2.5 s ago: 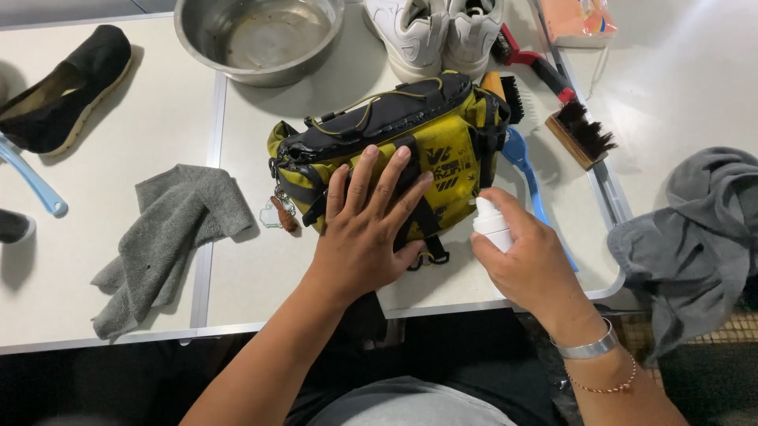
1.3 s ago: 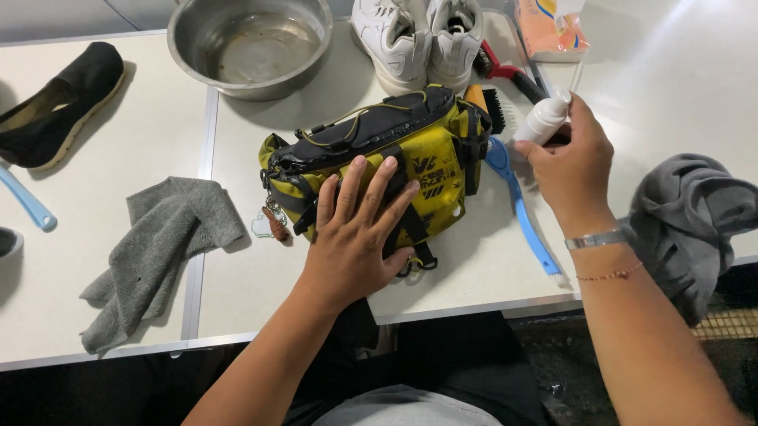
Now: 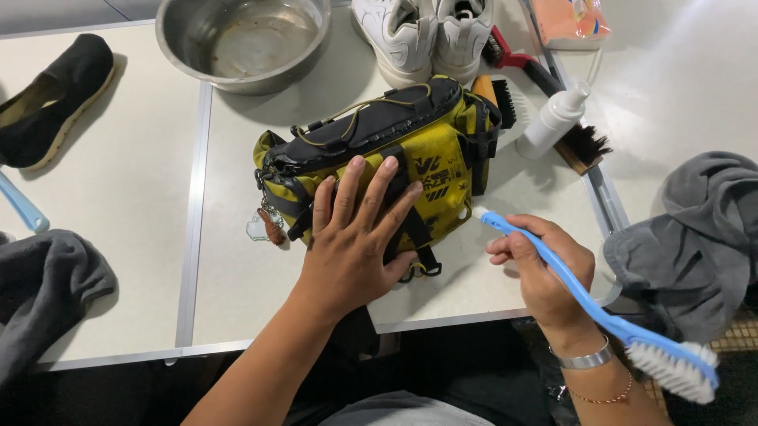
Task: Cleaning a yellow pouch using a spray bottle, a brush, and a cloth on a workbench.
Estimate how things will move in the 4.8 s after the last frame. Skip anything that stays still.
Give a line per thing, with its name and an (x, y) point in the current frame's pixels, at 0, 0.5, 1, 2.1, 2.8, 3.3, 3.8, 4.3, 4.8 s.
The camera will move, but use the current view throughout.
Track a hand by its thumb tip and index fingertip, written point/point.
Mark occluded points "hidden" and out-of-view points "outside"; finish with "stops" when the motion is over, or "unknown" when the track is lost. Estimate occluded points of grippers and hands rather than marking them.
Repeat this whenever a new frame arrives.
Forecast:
blue long-handled scrub brush: (595, 308) (559, 320) (556, 313) (538, 328) (553, 314) (565, 307) (585, 284) (587, 268) (586, 273)
right hand: (512, 233)/(507, 219) (488, 238)/(484, 224) (494, 231)/(486, 219) (462, 254)/(450, 244) (479, 240)/(470, 228) (479, 234)/(472, 226) (493, 224)/(485, 214) stops

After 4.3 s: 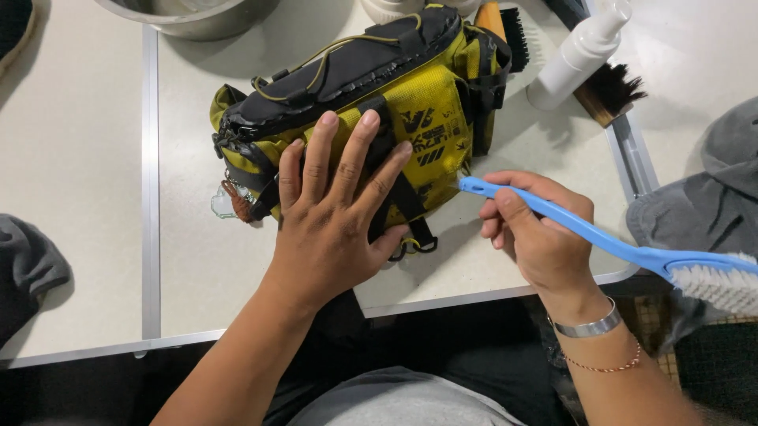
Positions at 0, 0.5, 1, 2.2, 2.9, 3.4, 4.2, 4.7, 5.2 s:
yellow and black pouch: (365, 114) (364, 115) (365, 113) (365, 127) (366, 135) (356, 156) (354, 142) (356, 134) (356, 129)
blue long-handled scrub brush: (610, 244) (609, 249) (612, 251) (610, 239) (607, 232) (566, 293) (596, 277) (555, 300) (562, 295)
left hand: (401, 226)/(408, 148) (402, 225)/(409, 147) (404, 225)/(409, 148) (403, 231)/(409, 152) (403, 231)/(409, 158) (343, 217)/(371, 157) (386, 239)/(379, 122) (386, 232)/(381, 123) (383, 228)/(380, 122)
right hand: (499, 189)/(486, 177) (498, 187)/(488, 176) (506, 179)/(495, 171) (509, 182)/(495, 176) (503, 192)/(493, 191) (472, 230)/(458, 220) (507, 197)/(497, 191) (475, 213)/(472, 204) (459, 221)/(452, 211)

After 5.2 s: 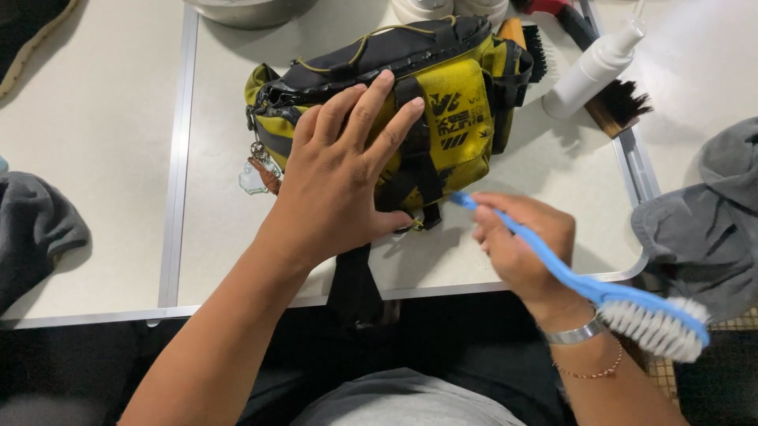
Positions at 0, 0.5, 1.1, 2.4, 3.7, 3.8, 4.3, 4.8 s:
yellow and black pouch: (391, 112) (393, 109) (390, 106) (378, 118) stops
blue long-handled scrub brush: (574, 279) (612, 264) (624, 215) (457, 322) (512, 275) (485, 302) (486, 303) (480, 297)
left hand: (403, 212)/(417, 104) (403, 207)/(419, 103) (404, 213)/(417, 105) (346, 170)/(344, 113) stops
right hand: (478, 208)/(472, 199) (503, 193)/(497, 185) (517, 161)/(508, 155) (399, 223)/(388, 213) (398, 224)/(394, 220) (397, 208)/(389, 200) (398, 215)/(392, 204) (390, 215)/(382, 204)

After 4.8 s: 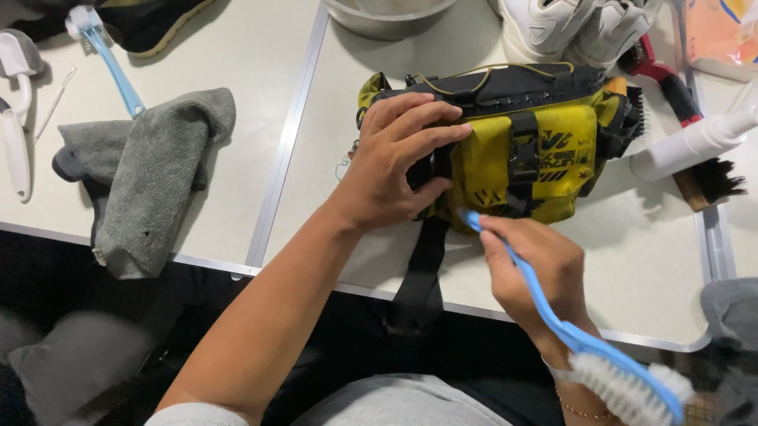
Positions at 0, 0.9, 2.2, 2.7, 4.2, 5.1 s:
blue long-handled scrub brush: (561, 327) (593, 297) (598, 307) (612, 300) (614, 286) (576, 247)
right hand: (485, 232)/(479, 221) (484, 240)/(480, 236) (496, 222)/(487, 215) (497, 221)/(488, 214) (489, 217)/(484, 210) (493, 233)/(481, 233)

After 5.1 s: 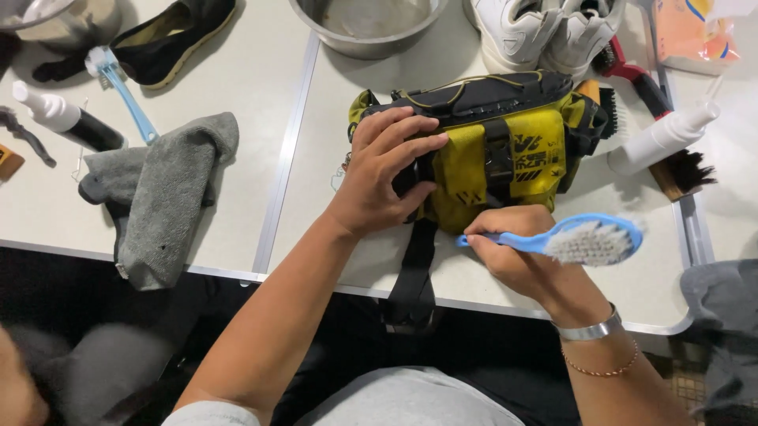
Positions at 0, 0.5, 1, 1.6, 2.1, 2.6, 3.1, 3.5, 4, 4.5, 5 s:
yellow and black pouch: (474, 144) (471, 153) (470, 156) (460, 153) (461, 146) (465, 147) (465, 140) (459, 142) (456, 145) (453, 151) (451, 152)
blue long-handled scrub brush: (550, 241) (740, 274) (670, 233) (567, 189) (554, 182) (544, 205) (546, 208) (543, 159) (572, 150) (494, 126) (530, 114)
left hand: (434, 184)/(447, 138) (429, 184)/(444, 141) (427, 183)/(443, 141) (427, 185)/(441, 139) (427, 184)/(441, 135) (425, 186)/(443, 141) (424, 184)/(444, 138) (425, 188)/(404, 102) (427, 191)/(406, 109) (431, 201)/(403, 110) (433, 200)/(406, 109)
right hand: (475, 233)/(464, 233) (643, 217)/(636, 208) (627, 256)/(629, 277) (578, 239)/(583, 202) (562, 234)/(575, 191) (557, 256)/(565, 216) (563, 259)/(568, 223) (565, 196)/(565, 164) (590, 188)/(596, 158) (518, 119)/(549, 137) (561, 108)/(599, 123)

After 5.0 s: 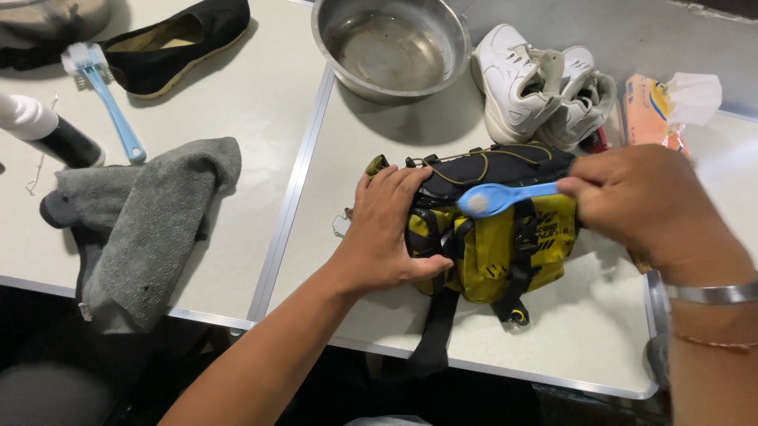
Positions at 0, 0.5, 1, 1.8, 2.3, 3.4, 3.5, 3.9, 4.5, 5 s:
yellow and black pouch: (471, 220) (480, 222) (482, 222) (479, 223) (486, 222) (489, 216) (491, 215) (492, 214) (500, 215) (499, 217)
blue long-handled scrub brush: (539, 191) (572, 188) (608, 181) (492, 203) (506, 201) (609, 230) (595, 250) (623, 248) (589, 305) (562, 320)
right hand: (567, 191)/(601, 210) (599, 181)/(616, 208) (632, 167)/(661, 199) (514, 189)/(518, 209) (520, 191)/(566, 209) (626, 252)/(622, 228) (610, 276)/(607, 250) (634, 275)/(637, 247) (615, 340)/(606, 317) (581, 355)/(574, 324)

